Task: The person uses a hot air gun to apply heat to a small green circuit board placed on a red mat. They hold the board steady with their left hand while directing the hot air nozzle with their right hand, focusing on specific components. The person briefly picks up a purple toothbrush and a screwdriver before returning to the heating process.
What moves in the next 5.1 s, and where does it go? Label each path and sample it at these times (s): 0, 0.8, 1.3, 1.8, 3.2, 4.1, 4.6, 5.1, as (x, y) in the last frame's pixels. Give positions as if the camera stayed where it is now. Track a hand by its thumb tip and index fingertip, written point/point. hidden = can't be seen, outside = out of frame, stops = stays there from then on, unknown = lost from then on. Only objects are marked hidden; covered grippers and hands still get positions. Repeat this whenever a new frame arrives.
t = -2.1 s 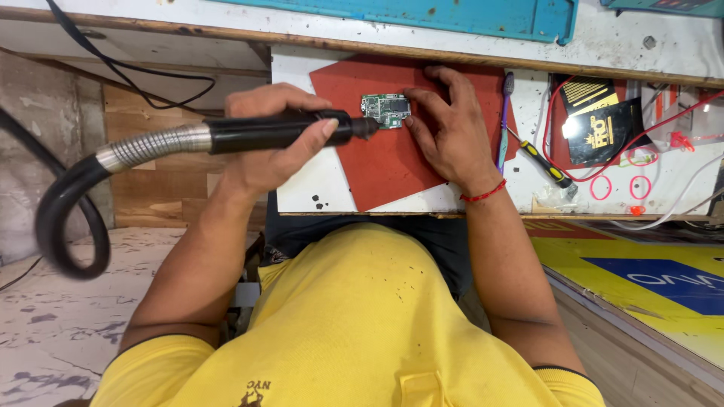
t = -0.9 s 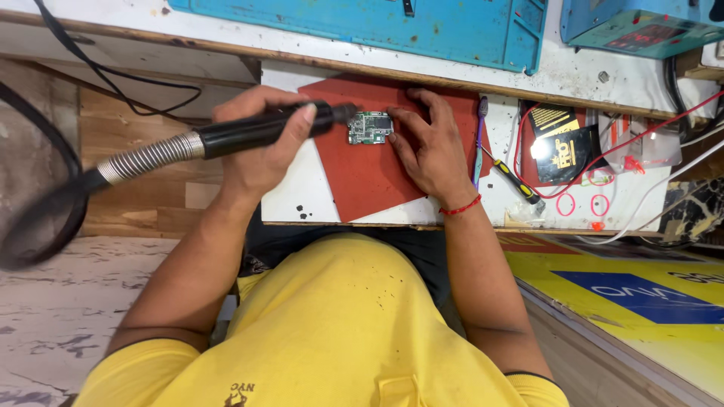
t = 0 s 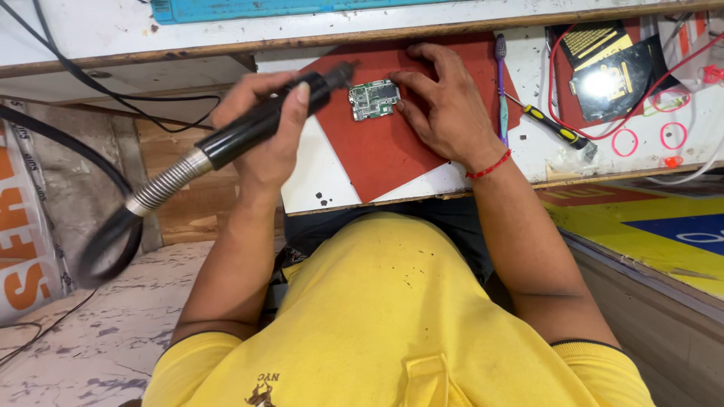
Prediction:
black hot air gun with hose: (266, 120) (273, 134) (275, 120) (287, 124) (259, 124) (277, 126) (260, 126) (259, 129)
left hand: (310, 97)/(301, 90) (318, 109)/(309, 96) (323, 97)/(313, 91) (334, 96)/(321, 86) (301, 107)/(288, 95) (323, 102)/(308, 87) (304, 100)/(295, 91) (306, 108)/(300, 100)

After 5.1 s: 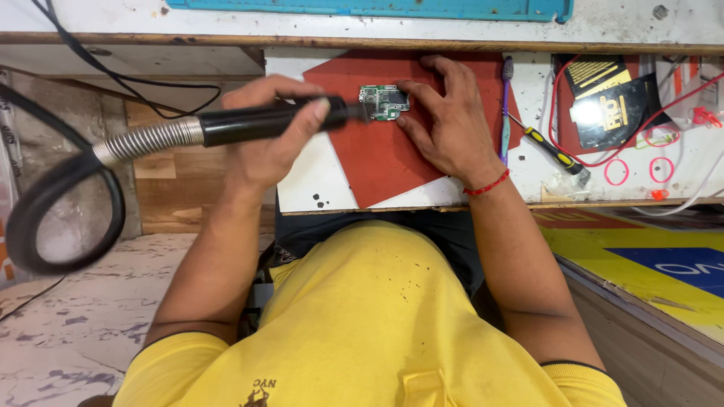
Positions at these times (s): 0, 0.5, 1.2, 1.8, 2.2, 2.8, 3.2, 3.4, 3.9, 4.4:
black hot air gun with hose: (271, 121) (273, 113) (258, 114) (279, 132) (293, 126) (290, 128) (284, 118) (291, 129) (289, 121) (302, 135)
left hand: (322, 106)/(315, 97) (325, 102)/(318, 92) (310, 97)/(305, 92) (328, 117)/(324, 104) (331, 107)/(327, 94) (331, 114)/(328, 100) (325, 106)/(324, 94) (335, 119)/(332, 105) (331, 110)/(329, 98) (340, 118)/(336, 100)

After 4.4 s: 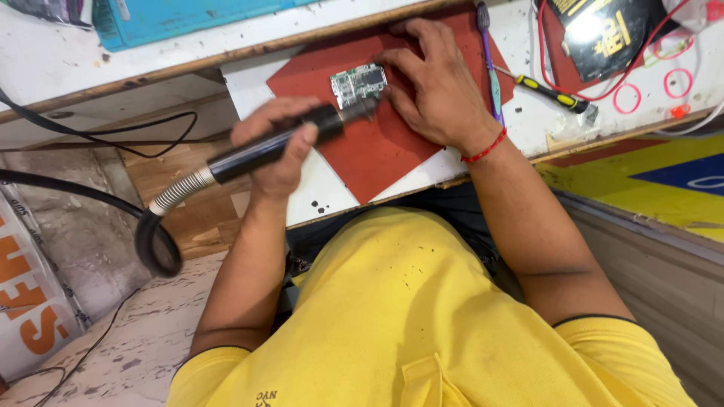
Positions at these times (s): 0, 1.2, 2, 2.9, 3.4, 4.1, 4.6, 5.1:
black hot air gun with hose: (275, 145) (258, 144) (267, 148) (270, 145) (264, 148) (268, 151) (274, 147) (272, 137)
small green circuit board: (359, 85) (372, 72) (372, 75) (372, 73) (376, 67) (367, 76) (367, 79) (364, 86)
left hand: (307, 118)/(300, 99) (290, 117)/(282, 102) (299, 121)/(295, 102) (304, 125)/(296, 103) (297, 120)/(290, 102) (302, 127)/(295, 107) (313, 130)/(305, 107) (317, 127)/(304, 102)

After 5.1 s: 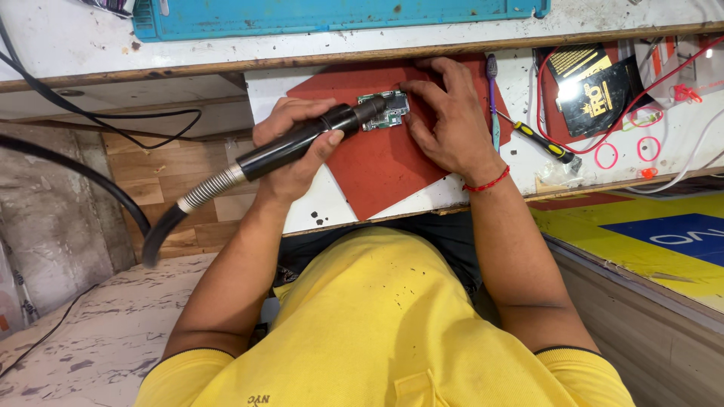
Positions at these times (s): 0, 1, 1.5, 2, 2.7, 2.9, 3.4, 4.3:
black hot air gun with hose: (296, 142) (284, 140) (280, 147) (270, 139) (268, 141) (276, 144) (275, 141) (281, 136)
small green circuit board: (384, 110) (391, 91) (384, 106) (381, 113) (384, 108) (385, 103) (383, 105) (382, 114)
left hand: (341, 139)/(331, 115) (324, 130)/(317, 112) (316, 126)/(313, 113) (303, 120)/(305, 112) (304, 120)/(305, 110) (311, 127)/(310, 117) (312, 125)/(311, 115) (323, 128)/(317, 112)
right hand: (409, 116)/(407, 84) (407, 116)/(421, 90) (387, 137)/(407, 94) (388, 142)/(383, 76) (394, 135)/(399, 80) (396, 131)/(402, 75) (398, 132)/(398, 74) (397, 140)/(395, 85)

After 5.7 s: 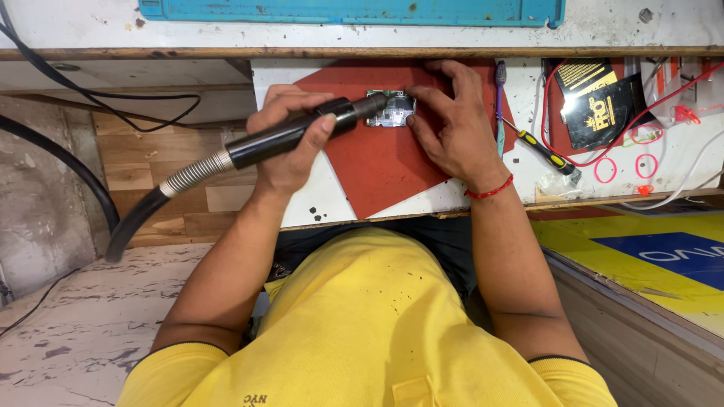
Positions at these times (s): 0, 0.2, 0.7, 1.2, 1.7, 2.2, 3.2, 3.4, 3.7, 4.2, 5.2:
small green circuit board: (390, 109) (387, 112) (385, 111) (387, 106) (388, 103) (383, 106) (388, 100) (388, 101) (385, 96) (392, 95) (401, 93)
right hand: (412, 120)/(410, 90) (411, 119)/(408, 88) (410, 118)/(407, 89) (413, 116)/(410, 83) (412, 115)/(411, 85) (408, 116)/(407, 86) (405, 127)/(411, 87) (404, 128)/(409, 84) (396, 126)/(388, 70) (405, 122)/(408, 67) (412, 118)/(418, 77)

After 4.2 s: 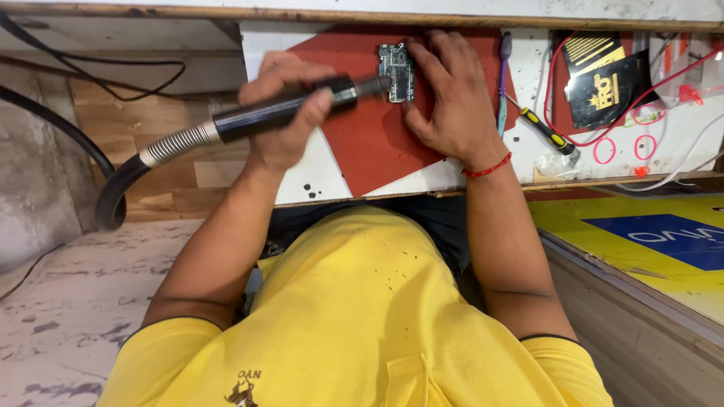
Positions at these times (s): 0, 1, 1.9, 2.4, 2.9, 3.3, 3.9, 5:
black hot air gun with hose: (283, 110) (285, 112) (293, 119) (294, 106) (288, 108) (295, 112) (321, 126) hidden
small green circuit board: (396, 72) (405, 71) (392, 88) (393, 91) (393, 84) (389, 86) (382, 64) (382, 64)
black and yellow screwdriver: (544, 129) (544, 129) (544, 129) (544, 129) (544, 129) (544, 129) (544, 129) (539, 95)
left hand: (332, 104)/(327, 87) (328, 93)/(323, 74) (341, 107)/(336, 88) (344, 107)/(338, 85) (338, 105)/(331, 85) (344, 106)/(334, 84) (362, 124)/(348, 90) unknown
right hand: (408, 102)/(414, 43) (415, 98)/(424, 53) (420, 100)/(416, 63) (416, 96)/(417, 64) (417, 93)/(419, 60) (417, 93)/(416, 61) (369, 117)/(365, 70) (521, 87)/(538, 77)

